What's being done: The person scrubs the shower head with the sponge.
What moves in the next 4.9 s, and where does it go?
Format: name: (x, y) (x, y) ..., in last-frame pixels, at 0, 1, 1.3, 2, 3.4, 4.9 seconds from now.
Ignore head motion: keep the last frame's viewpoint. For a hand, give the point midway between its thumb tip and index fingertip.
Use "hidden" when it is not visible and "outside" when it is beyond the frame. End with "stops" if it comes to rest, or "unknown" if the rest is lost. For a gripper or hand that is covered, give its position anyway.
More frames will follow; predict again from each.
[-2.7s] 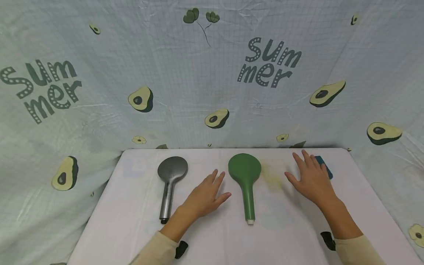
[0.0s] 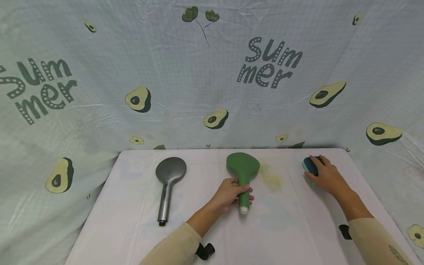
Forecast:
green shower head: (243, 174) (236, 162) (231, 158) (225, 152) (230, 144) (237, 153)
blue and teal sponge: (311, 166) (311, 167) (310, 165) (293, 152) (229, 163) (247, 110)
left hand: (246, 185) (237, 177) (233, 176) (226, 173) (230, 175) (230, 176)
right hand: (305, 165) (307, 165) (306, 163) (287, 153) (226, 173) (240, 117)

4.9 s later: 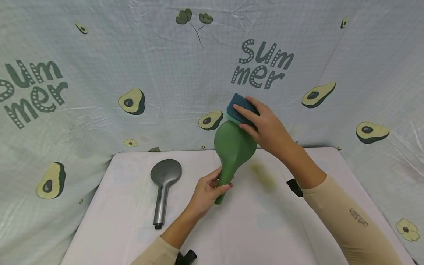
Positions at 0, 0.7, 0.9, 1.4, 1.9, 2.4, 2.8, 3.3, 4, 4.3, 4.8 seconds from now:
green shower head: (233, 154) (227, 136) (224, 142) (224, 145) (225, 148) (217, 137) (214, 142) (220, 150) (222, 154) (220, 166) (225, 166)
blue and teal sponge: (242, 111) (219, 155) (219, 160) (229, 144) (245, 115) (223, 151) (228, 144) (243, 120) (242, 126) (228, 150) (227, 150)
left hand: (226, 176) (221, 173) (220, 173) (221, 170) (221, 170) (213, 163) (213, 164) (218, 169) (221, 166) (221, 168) (228, 173)
right hand: (234, 118) (218, 162) (218, 170) (224, 154) (240, 122) (219, 160) (223, 153) (237, 124) (236, 136) (223, 160) (222, 159)

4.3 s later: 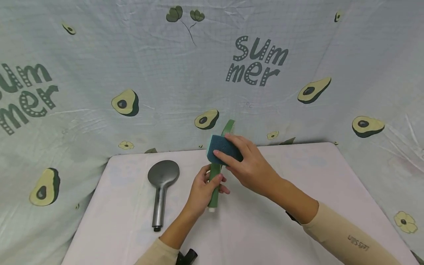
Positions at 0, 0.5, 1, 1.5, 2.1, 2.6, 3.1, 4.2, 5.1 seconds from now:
green shower head: (217, 166) (222, 166) (232, 157) (229, 156) (225, 147) (224, 153) (225, 151) (224, 148) (221, 145)
blue and teal sponge: (224, 150) (222, 150) (241, 111) (227, 137) (226, 156) (231, 118) (219, 145) (243, 122) (243, 134)
left hand: (218, 168) (225, 173) (228, 176) (230, 174) (226, 174) (225, 174) (226, 172) (225, 170) (225, 167)
right hand: (219, 160) (218, 160) (234, 119) (223, 147) (223, 163) (225, 126) (216, 153) (237, 132) (237, 143)

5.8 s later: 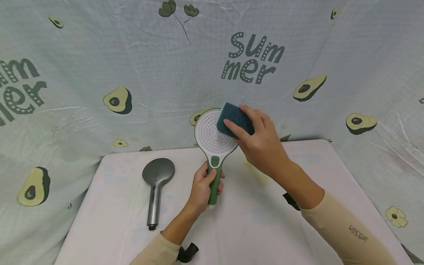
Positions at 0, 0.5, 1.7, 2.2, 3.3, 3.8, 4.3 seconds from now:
green shower head: (215, 147) (216, 141) (222, 153) (217, 145) (228, 166) (230, 165) (213, 152)
blue and teal sponge: (235, 121) (221, 159) (237, 118) (223, 162) (245, 127) (243, 123) (251, 143)
right hand: (228, 132) (217, 168) (233, 126) (219, 171) (240, 124) (241, 122) (254, 141)

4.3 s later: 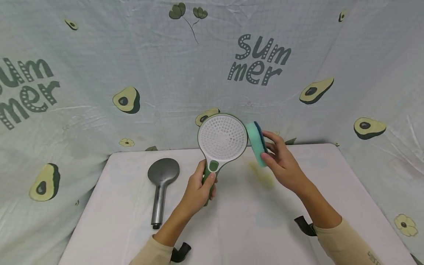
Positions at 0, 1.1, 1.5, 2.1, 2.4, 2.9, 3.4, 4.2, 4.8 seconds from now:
green shower head: (218, 152) (229, 163) (226, 165) (231, 160) (230, 156) (233, 148) (225, 157) (215, 156) (209, 151)
blue and teal sponge: (257, 144) (228, 155) (233, 151) (267, 132) (248, 138) (222, 162) (246, 150) (264, 151) (260, 147)
left hand: (213, 169) (221, 175) (220, 171) (220, 173) (219, 171) (219, 170) (216, 168) (209, 159) (204, 149)
right hand: (260, 142) (226, 167) (230, 162) (261, 134) (241, 150) (220, 172) (239, 160) (259, 159) (257, 152)

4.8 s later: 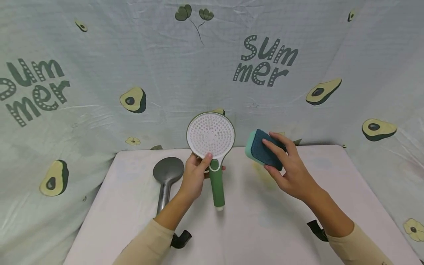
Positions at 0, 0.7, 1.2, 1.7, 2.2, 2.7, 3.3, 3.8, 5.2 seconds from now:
green shower head: (213, 152) (223, 143) (228, 142) (223, 139) (218, 137) (222, 140) (219, 143) (219, 140) (212, 139)
blue and teal sponge: (264, 149) (257, 152) (241, 147) (232, 173) (232, 184) (238, 145) (232, 197) (225, 161) (222, 191)
left hand: (209, 150) (213, 138) (218, 137) (214, 136) (207, 132) (211, 137) (209, 138) (213, 140) (206, 137)
right hand: (261, 154) (251, 159) (236, 156) (228, 182) (228, 192) (232, 154) (227, 203) (225, 168) (223, 196)

